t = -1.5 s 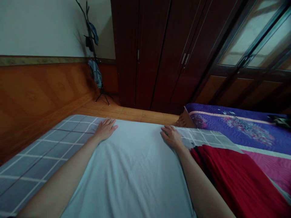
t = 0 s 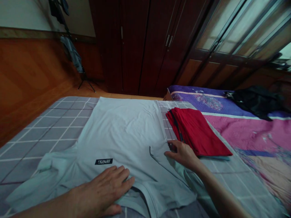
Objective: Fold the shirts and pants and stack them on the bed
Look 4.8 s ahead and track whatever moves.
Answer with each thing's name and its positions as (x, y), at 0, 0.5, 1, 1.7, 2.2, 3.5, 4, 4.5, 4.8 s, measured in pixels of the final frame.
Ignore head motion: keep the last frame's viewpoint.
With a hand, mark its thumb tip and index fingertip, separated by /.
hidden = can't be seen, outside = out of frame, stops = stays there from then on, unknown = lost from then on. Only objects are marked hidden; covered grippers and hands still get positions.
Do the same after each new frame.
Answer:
light blue T-shirt: (123, 148) (124, 151) (125, 152) (124, 152) (123, 150) (123, 149) (122, 152) (127, 153) (127, 152)
left hand: (119, 212)/(135, 187) (97, 204)/(123, 189) (95, 205)/(115, 189) outside outside (153, 199)/(162, 189) (154, 201)/(158, 191) (75, 144)/(77, 139) (56, 160)/(49, 162)
right hand: (167, 151)/(168, 146) (193, 157)/(195, 163) (209, 170)/(209, 174) (206, 169)/(205, 172) (158, 193)/(153, 183) (165, 147)/(161, 144) (156, 157)/(155, 142) (119, 205)/(111, 176) outside/(81, 209)

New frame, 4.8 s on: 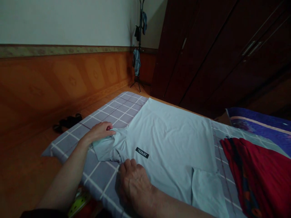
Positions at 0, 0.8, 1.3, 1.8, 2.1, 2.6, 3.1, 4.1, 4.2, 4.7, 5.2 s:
left hand: (116, 132)/(112, 131) (113, 132)/(110, 133) (114, 129)/(117, 122) (124, 134)/(127, 134) (134, 132)/(141, 132) (127, 127)/(129, 126) (110, 159)/(117, 142) (122, 135)/(120, 138) (127, 132)/(123, 134) (124, 130)/(128, 125) (130, 127)/(130, 128)
right hand: (122, 187)/(121, 177) (98, 217)/(99, 195) (99, 214)/(102, 189) (119, 180)/(117, 173) (115, 182)/(118, 175) (121, 173)/(120, 167) (129, 157)/(124, 153) (120, 175)/(120, 174) stops

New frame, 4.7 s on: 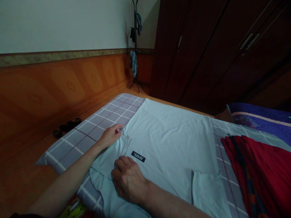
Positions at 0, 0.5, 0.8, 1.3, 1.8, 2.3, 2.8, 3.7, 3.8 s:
left hand: (120, 133)/(124, 128) (125, 130)/(126, 131) (126, 131)/(124, 134) (131, 133)/(134, 125) (134, 140)/(135, 125) (127, 199)/(141, 166) outside/(135, 203) (125, 189)/(140, 171) (119, 191)/(137, 171)
right hand: (115, 181)/(116, 180) (116, 181)/(117, 180) (115, 182)/(116, 180) (103, 201)/(110, 178) (117, 188)/(121, 169) outside/(196, 198) outside outside outside

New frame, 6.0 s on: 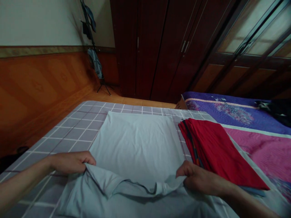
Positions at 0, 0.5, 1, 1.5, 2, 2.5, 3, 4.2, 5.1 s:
light blue T-shirt: (136, 170) (139, 143) (138, 140) (140, 139) (141, 139) (139, 139) (139, 139) (141, 148) (142, 149)
left hand: (87, 168)/(91, 176) (118, 117)/(118, 119) (119, 114)/(116, 117) (130, 117)/(132, 118) (133, 159)/(141, 141) (125, 157)/(131, 140) (94, 162)/(108, 150) unknown
right hand: (186, 188)/(178, 196) (167, 124)/(167, 125) (164, 118)/(164, 121) (162, 118)/(160, 116) (155, 125)/(155, 117) (154, 139)/(153, 126) (187, 168)/(186, 156) (197, 175)/(189, 168) (127, 182)/(122, 163)

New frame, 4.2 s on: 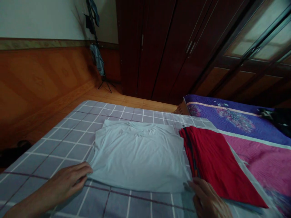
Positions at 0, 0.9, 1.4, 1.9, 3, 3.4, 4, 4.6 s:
light blue T-shirt: (140, 155) (141, 155) (140, 156) (141, 157) (141, 157) (139, 157) (136, 153) (135, 152)
right hand: (196, 190)/(188, 181) (124, 191)/(120, 171) (123, 195)/(120, 173) (121, 205)/(119, 174) (121, 183)/(119, 174) (120, 187)/(118, 175) unknown

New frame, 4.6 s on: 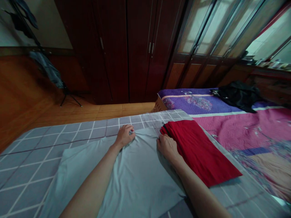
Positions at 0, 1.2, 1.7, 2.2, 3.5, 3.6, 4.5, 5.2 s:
left hand: (133, 134)/(134, 134) (133, 133)/(134, 134) (132, 133)/(134, 134) (133, 133)/(134, 133) (129, 127)/(127, 126) (128, 126)/(128, 125) (85, 168)/(88, 151) (106, 160)/(108, 144)
right hand: (160, 140)/(160, 141) (152, 133)/(153, 134) (158, 134)/(159, 134) (154, 137)/(155, 138) (143, 167)/(145, 150) stops

